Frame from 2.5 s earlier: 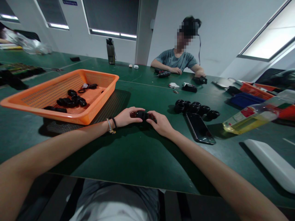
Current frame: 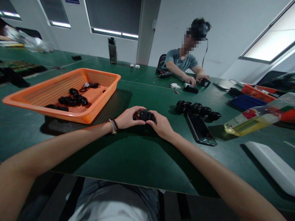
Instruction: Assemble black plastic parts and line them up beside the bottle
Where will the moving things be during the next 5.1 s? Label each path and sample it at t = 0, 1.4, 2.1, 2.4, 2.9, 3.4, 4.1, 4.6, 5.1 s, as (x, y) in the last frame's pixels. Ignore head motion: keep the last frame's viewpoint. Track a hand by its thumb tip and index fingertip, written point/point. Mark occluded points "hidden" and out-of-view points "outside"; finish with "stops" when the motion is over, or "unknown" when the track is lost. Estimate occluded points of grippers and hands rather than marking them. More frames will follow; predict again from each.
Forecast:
black plastic part assembly: (145, 116) (147, 115) (147, 117) (147, 116) (146, 117) (147, 120) (148, 122) (148, 124) (145, 118)
left hand: (145, 122)/(146, 113) (147, 122)/(147, 114) (148, 120)/(144, 121) (147, 120)/(145, 119) (146, 123)/(146, 116) (148, 126)/(147, 120) (151, 129)/(149, 121) (151, 131)/(148, 122) (144, 106)/(145, 121)
right hand: (145, 121)/(145, 114) (147, 117)/(147, 114) (147, 121)/(147, 113) (146, 119)/(147, 113) (146, 118)/(147, 115) (151, 115)/(150, 120) (157, 116)/(153, 121) (157, 116)/(154, 122) (151, 114)/(148, 117)

